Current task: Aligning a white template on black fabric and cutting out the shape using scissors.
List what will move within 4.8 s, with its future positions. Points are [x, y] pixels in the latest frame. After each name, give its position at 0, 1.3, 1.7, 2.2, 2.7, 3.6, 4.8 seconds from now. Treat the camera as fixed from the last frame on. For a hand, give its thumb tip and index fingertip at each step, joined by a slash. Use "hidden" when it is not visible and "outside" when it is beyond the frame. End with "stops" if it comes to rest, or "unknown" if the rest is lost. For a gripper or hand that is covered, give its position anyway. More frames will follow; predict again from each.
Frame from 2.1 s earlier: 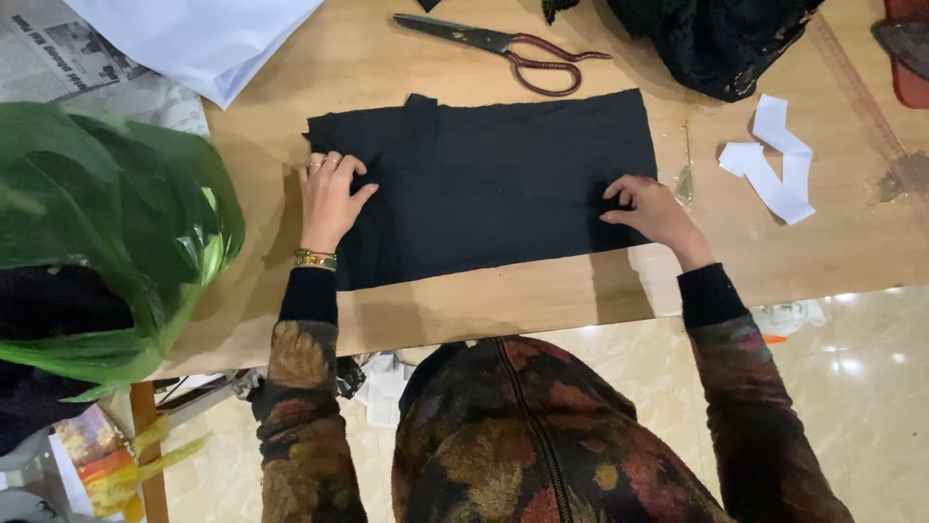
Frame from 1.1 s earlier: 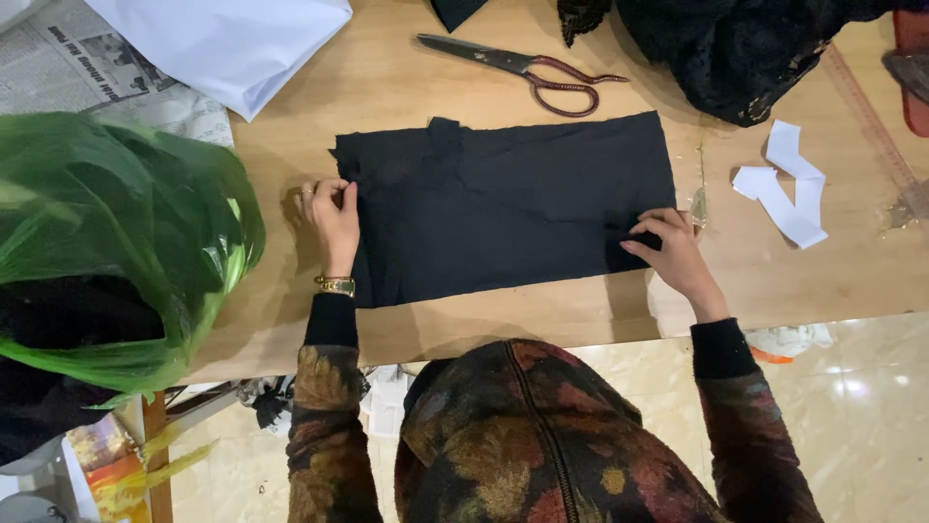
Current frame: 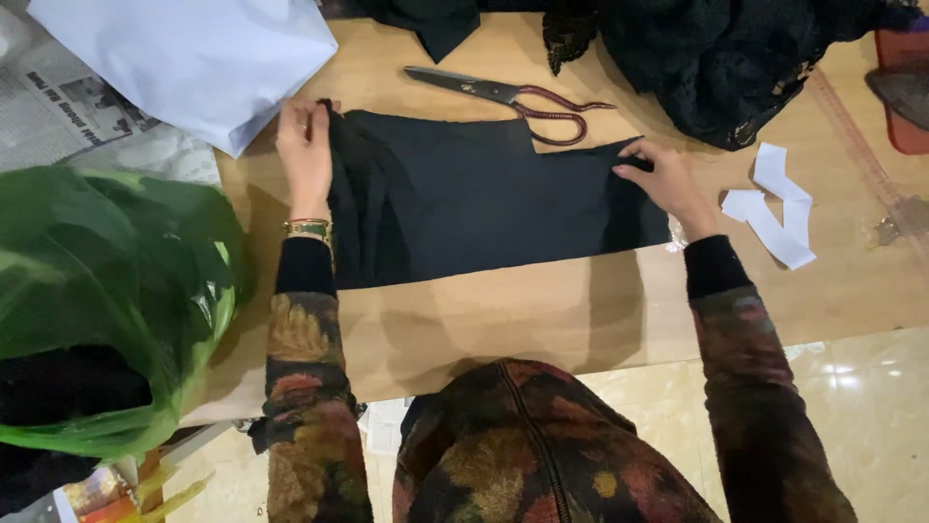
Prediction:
black fabric piece: [486, 199] [481, 227] [456, 83] [474, 214] [480, 271] stops
left hand: [313, 110]/[311, 113] [319, 270]/[322, 278] [200, 89]/[206, 110] [327, 283]/[319, 289] [336, 327]/[317, 331] [331, 288]/[322, 296] [357, 304]/[307, 286]
right hand: [615, 168]/[619, 157] [693, 218]/[711, 206] [765, 71]/[789, 54] [652, 232]/[665, 218] [667, 274]/[673, 265] [610, 263]/[625, 246] [597, 276]/[607, 245]

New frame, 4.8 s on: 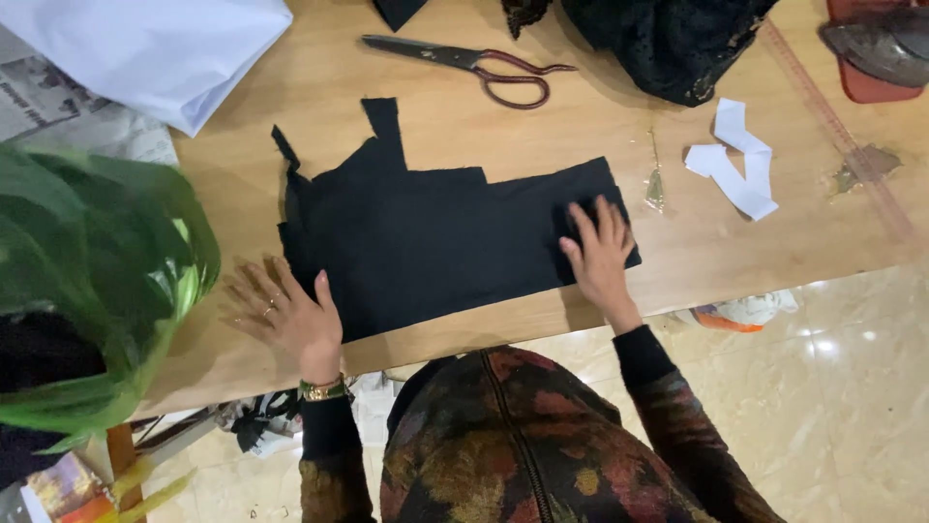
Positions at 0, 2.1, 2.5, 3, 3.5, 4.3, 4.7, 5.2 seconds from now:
curved white template strip: [737, 167] [730, 379] [495, 277] [487, 276] stops
left hand: [324, 272]/[272, 257] [525, 392]/[549, 379] [378, 301]/[377, 300] [357, 300]/[325, 276] [346, 298]/[332, 302] [334, 296]/[321, 300] [344, 297]/[324, 291] [371, 294]/[358, 293]

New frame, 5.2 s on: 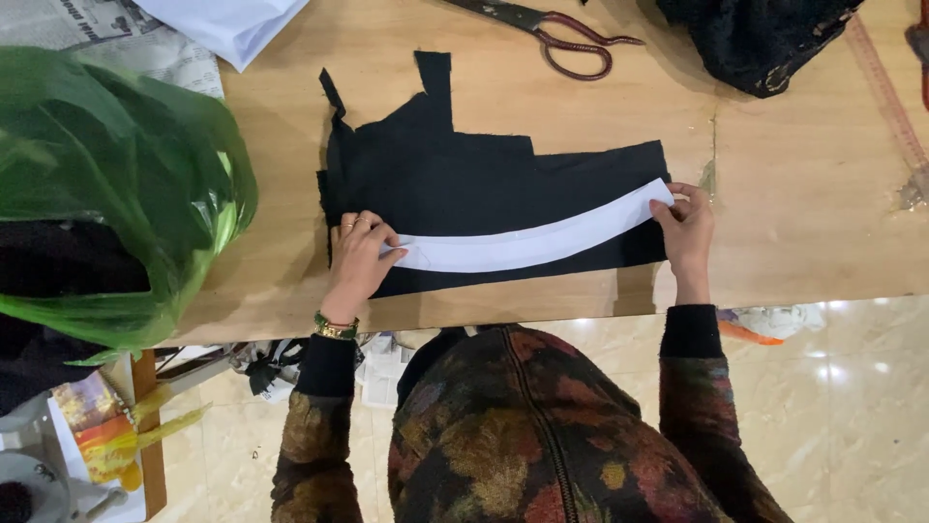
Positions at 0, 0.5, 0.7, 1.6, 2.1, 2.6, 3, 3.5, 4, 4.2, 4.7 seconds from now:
curved white template strip: [523, 247] [518, 242] [518, 242] [519, 243] [518, 238] [503, 221] [502, 221] [512, 179] [517, 212] [517, 210] [516, 192]
left hand: [403, 251]/[391, 248] [400, 247]/[388, 244] [399, 249]/[387, 244] [381, 241]/[371, 237] [372, 237]/[367, 235] [356, 208]/[353, 211] [350, 212]/[349, 215] [341, 216]/[341, 208] [367, 247]/[372, 249] [366, 219]/[365, 223] [368, 239]/[377, 237]
right hand: [654, 201]/[668, 187] [654, 198]/[670, 184] [655, 196]/[674, 182] [664, 198]/[676, 197] [676, 203]/[680, 193] [650, 189]/[655, 180] [652, 188]/[657, 180] [691, 183]/[694, 174] [667, 218]/[668, 208] [684, 194]/[681, 188] [678, 212]/[665, 202]

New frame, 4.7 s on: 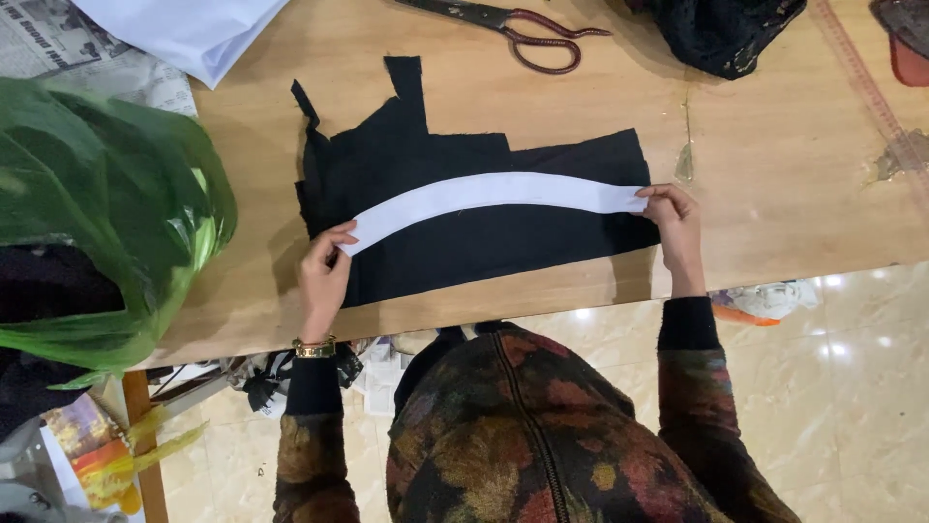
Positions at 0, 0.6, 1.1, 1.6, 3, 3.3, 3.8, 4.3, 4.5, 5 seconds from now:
curved white template strip: [491, 189] [491, 193] [482, 194] [484, 196] [490, 198] [487, 202] [478, 204] stops
left hand: [346, 245]/[354, 242] [343, 260]/[355, 260] [406, 245]/[401, 233] [442, 242]/[426, 236] [410, 226]/[403, 209] [404, 234]/[399, 215] [376, 270]/[349, 251] [349, 278]/[325, 261] [355, 274]/[334, 252] [327, 268]/[318, 265]
right hand: [653, 198]/[640, 189] [629, 193]/[638, 186] [572, 194]/[567, 179] [528, 223]/[527, 204] [623, 210]/[640, 188] [627, 208]/[641, 193] [527, 217]/[528, 195] [527, 226]/[529, 202] [530, 227]/[533, 205] [452, 248]/[450, 221]

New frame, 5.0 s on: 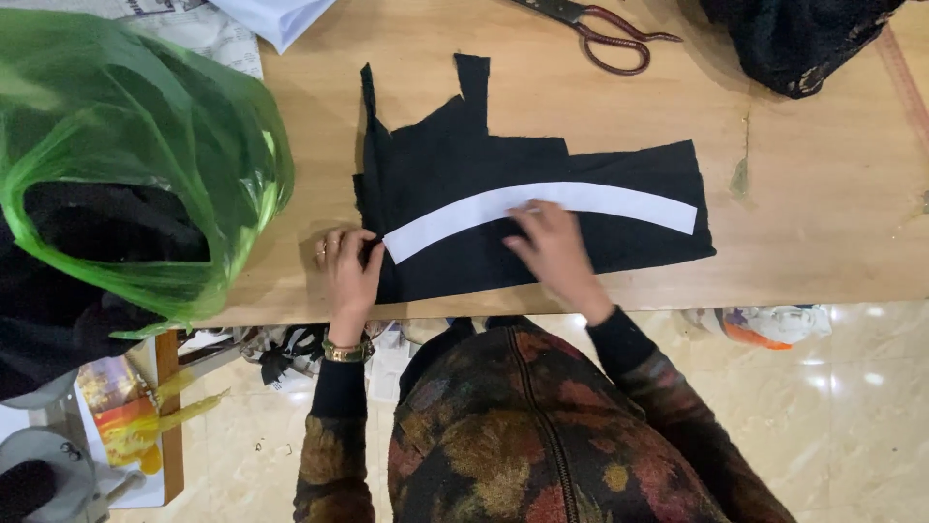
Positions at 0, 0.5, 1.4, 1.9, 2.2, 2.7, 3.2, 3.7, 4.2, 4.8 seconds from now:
red-handled scissors: [572, 13] [572, 13] [572, 13] [572, 13] [572, 13] [572, 13] [572, 13] [572, 13] [576, 14] [849, 141]
left hand: [382, 244]/[374, 241] [378, 242]/[373, 241] [373, 242]/[367, 240] [487, 254]/[477, 213] [472, 243]/[446, 207] [393, 225]/[372, 213] [436, 241]/[415, 220] [643, 254]/[642, 213] [659, 275]/[667, 254] [687, 297]/[691, 290]
right hand: [513, 236]/[516, 208] [419, 280]/[411, 259] [456, 274]/[447, 257] [535, 223]/[542, 191] [633, 212]/[652, 187] [645, 204]/[662, 182] [714, 225]/[741, 210] [656, 98]/[671, 59] [645, 51]/[642, 14] [845, 213]/[824, 174]

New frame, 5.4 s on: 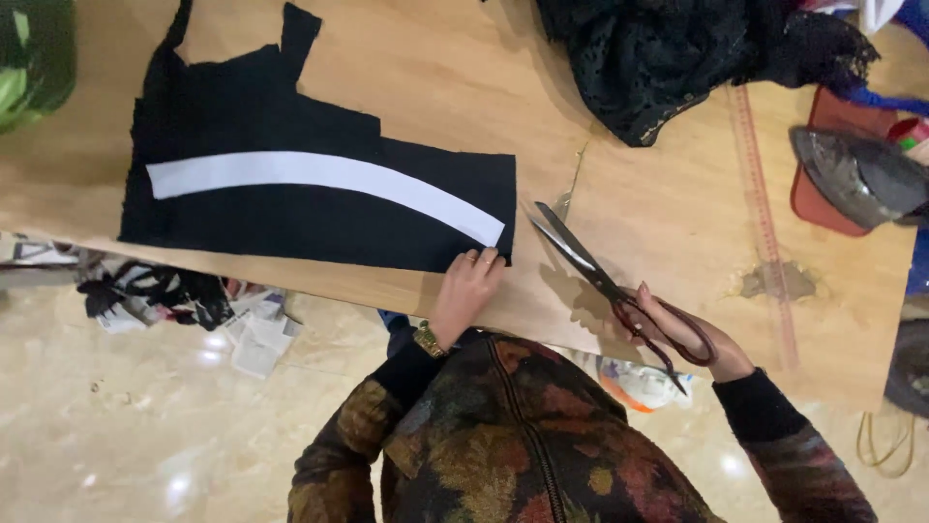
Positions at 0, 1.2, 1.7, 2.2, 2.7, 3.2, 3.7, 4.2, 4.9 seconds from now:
red-handled scissors: [607, 285] [557, 238] [526, 224] [490, 208] [470, 196] [462, 187] [430, 174] [403, 159] [363, 147]
left hand: [496, 265]/[501, 260] [499, 270]/[501, 263] [500, 273]/[500, 266] [498, 276]/[497, 270] [497, 275]/[496, 268] [490, 278]/[491, 272] [428, 290]/[426, 270] [346, 270]/[341, 260] [211, 235]/[180, 223]
right hand: [640, 279]/[603, 307] [566, 239]/[560, 263] [513, 227]/[518, 247] [477, 218]/[481, 228] [447, 208]/[462, 221] [436, 196]/[454, 206] [401, 178]/[428, 199] [372, 163]/[393, 178] [310, 151]/[349, 158]

